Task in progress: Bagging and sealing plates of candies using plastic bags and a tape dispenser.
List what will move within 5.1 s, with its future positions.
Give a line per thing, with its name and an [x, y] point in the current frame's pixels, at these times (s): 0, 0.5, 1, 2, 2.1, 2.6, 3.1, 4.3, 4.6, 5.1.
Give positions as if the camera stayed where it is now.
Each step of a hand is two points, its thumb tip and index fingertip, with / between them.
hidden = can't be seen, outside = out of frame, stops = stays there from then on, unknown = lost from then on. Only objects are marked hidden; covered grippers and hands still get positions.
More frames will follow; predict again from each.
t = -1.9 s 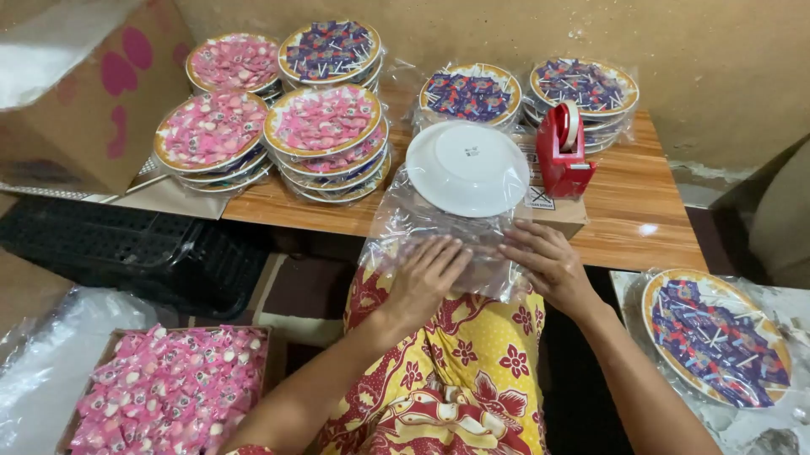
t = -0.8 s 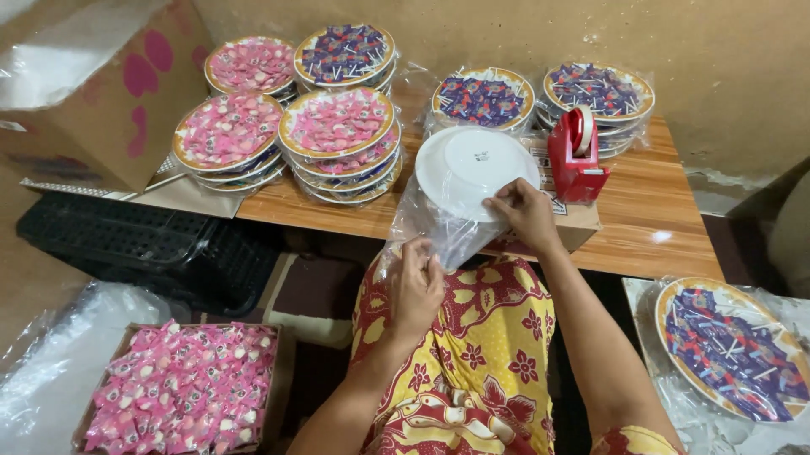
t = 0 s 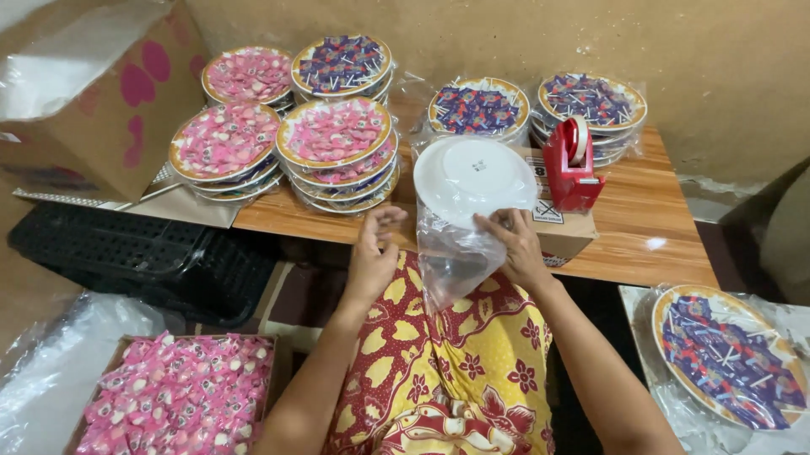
left hand: [392, 248]/[399, 210] [427, 219]/[452, 214] [466, 197]/[473, 198] [475, 201]/[475, 201] [470, 214]/[479, 200] [480, 205]/[487, 192] [485, 203]/[488, 196] [487, 192]/[492, 182] [484, 191]/[490, 182] [490, 194]/[488, 178]
right hand: [482, 239]/[475, 220] [484, 249]/[479, 225] [476, 240]/[477, 222] [495, 214]/[482, 223] [494, 214]/[482, 222] [499, 224]/[481, 200] [500, 188]/[494, 182] [506, 178]/[518, 183] [500, 187]/[507, 174] [508, 187]/[518, 176]

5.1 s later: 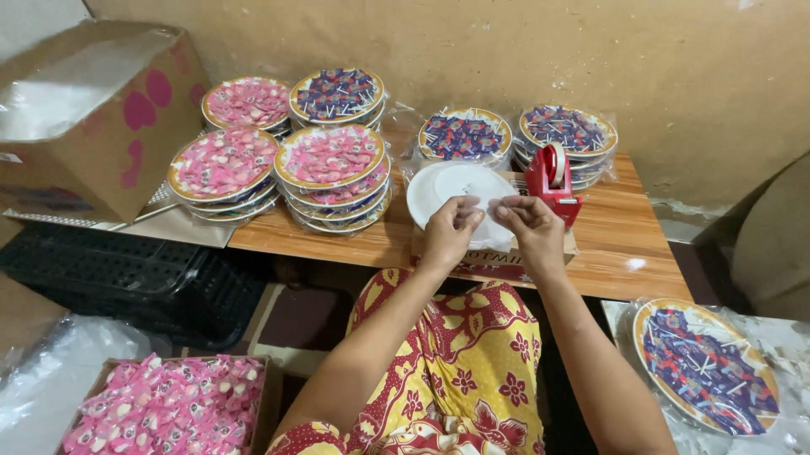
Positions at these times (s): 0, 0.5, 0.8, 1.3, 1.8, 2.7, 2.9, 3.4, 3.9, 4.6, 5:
left hand: [480, 216]/[478, 200] [477, 211]/[487, 212] [470, 208]/[476, 190] [478, 213]/[479, 210] [466, 212]/[482, 214] [473, 237]/[481, 224] [470, 233]/[475, 223] [466, 219]/[476, 220] [470, 241]/[469, 234] [466, 230]/[460, 228] [466, 223]/[458, 228]
right hand: [497, 209]/[506, 199] [496, 216]/[504, 213] [494, 221]/[494, 199] [498, 220]/[496, 211] [496, 216]/[495, 210] [496, 230]/[496, 220] [493, 244]/[495, 227] [499, 230]/[496, 222] [495, 249]/[497, 239] [496, 231]/[495, 227] [496, 235]/[501, 227]

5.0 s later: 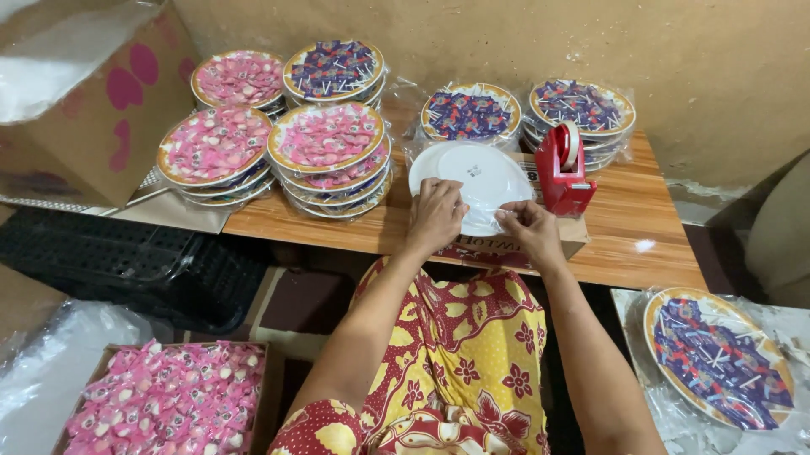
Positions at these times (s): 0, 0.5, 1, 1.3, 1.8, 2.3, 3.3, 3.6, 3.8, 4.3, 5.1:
left hand: [466, 204]/[457, 209] [475, 210]/[466, 195] stops
right hand: [497, 217]/[502, 208] [491, 209]/[498, 209] [492, 207]/[502, 208] [541, 188]/[546, 188] [582, 180]/[589, 184] [592, 182]/[594, 184] [582, 193]/[584, 197] [582, 186]/[582, 195] [586, 188]/[587, 197] [515, 208]/[534, 205] [496, 197]/[481, 205]

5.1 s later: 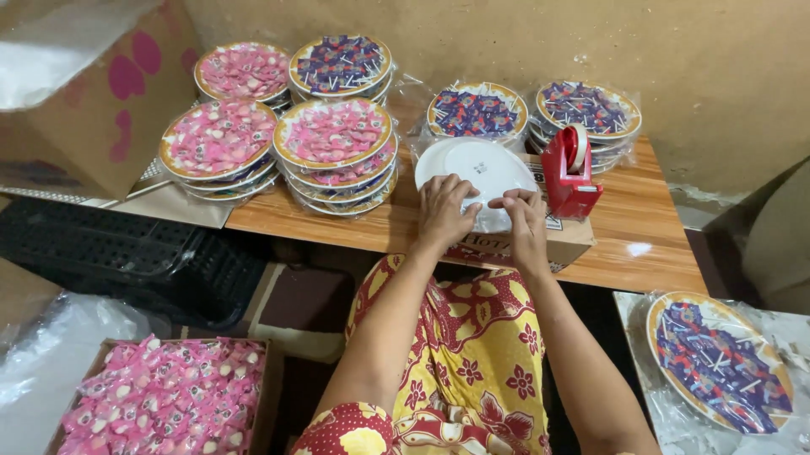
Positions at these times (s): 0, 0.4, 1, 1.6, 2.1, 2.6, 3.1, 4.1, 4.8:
white plate in clear plastic bag: [476, 183] [476, 184] [477, 186] [473, 186] [464, 197] [462, 198] [468, 192] [471, 177] [472, 179]
left hand: [477, 207]/[475, 197] [477, 207]/[474, 198] [474, 209]/[472, 199] [468, 190]/[448, 175] [431, 186]/[430, 163] [451, 207]/[437, 175] [451, 174]/[442, 142] [468, 217]/[487, 202] [468, 234]/[471, 226]
right hand: [505, 198]/[489, 205] [486, 208]/[488, 204] [478, 198]/[505, 199] [521, 191]/[522, 191] [536, 197]/[531, 185] [541, 195]/[532, 182] [535, 200]/[520, 194] [519, 237]/[510, 213] [489, 238]/[485, 231]

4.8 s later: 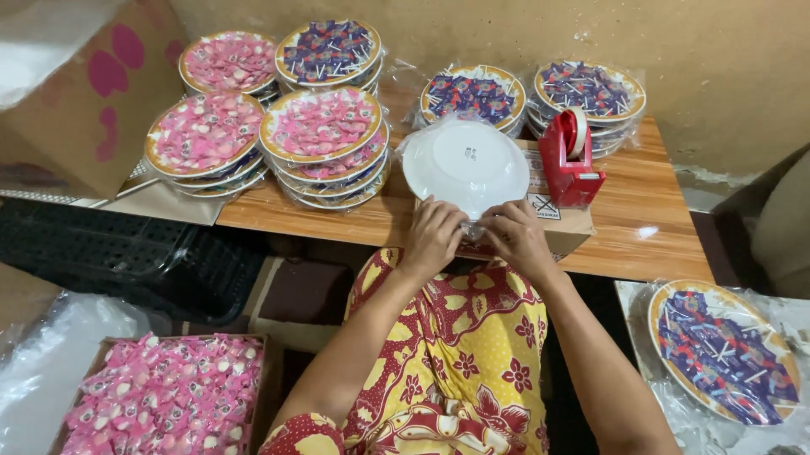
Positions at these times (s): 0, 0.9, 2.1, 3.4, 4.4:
left hand: [464, 226]/[467, 218] [458, 211]/[471, 209] [462, 201]/[453, 205] [465, 201]/[459, 197] [465, 201]/[459, 200]
right hand: [485, 231]/[480, 223] [489, 213]/[480, 207] [480, 202]/[493, 206] [597, 171]/[599, 174] [592, 182]/[595, 184]

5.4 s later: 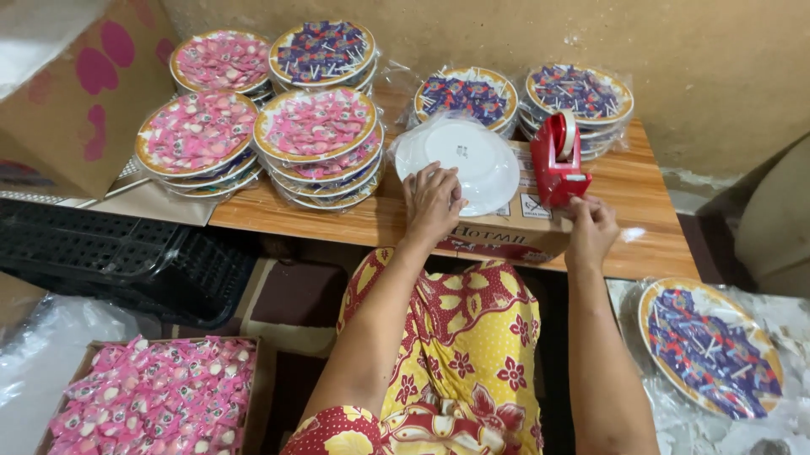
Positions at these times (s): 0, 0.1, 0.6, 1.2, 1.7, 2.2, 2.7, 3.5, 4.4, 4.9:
left hand: [462, 201]/[456, 200] [463, 200]/[458, 199] [463, 203]/[455, 200] [459, 200]/[454, 198] [458, 200]/[455, 199] [459, 200]/[456, 196] [456, 176]/[432, 152] [467, 185]/[455, 160] [463, 226]/[469, 207] [462, 209]/[471, 211]
right hand: [571, 200]/[572, 207] [581, 205]/[582, 209] [474, 202]/[499, 176] [472, 209]/[470, 201] [469, 203]/[481, 183] [477, 185]/[486, 182] [516, 183]/[510, 183] [509, 229]/[519, 197] [503, 229]/[493, 222] [491, 234]/[491, 228]

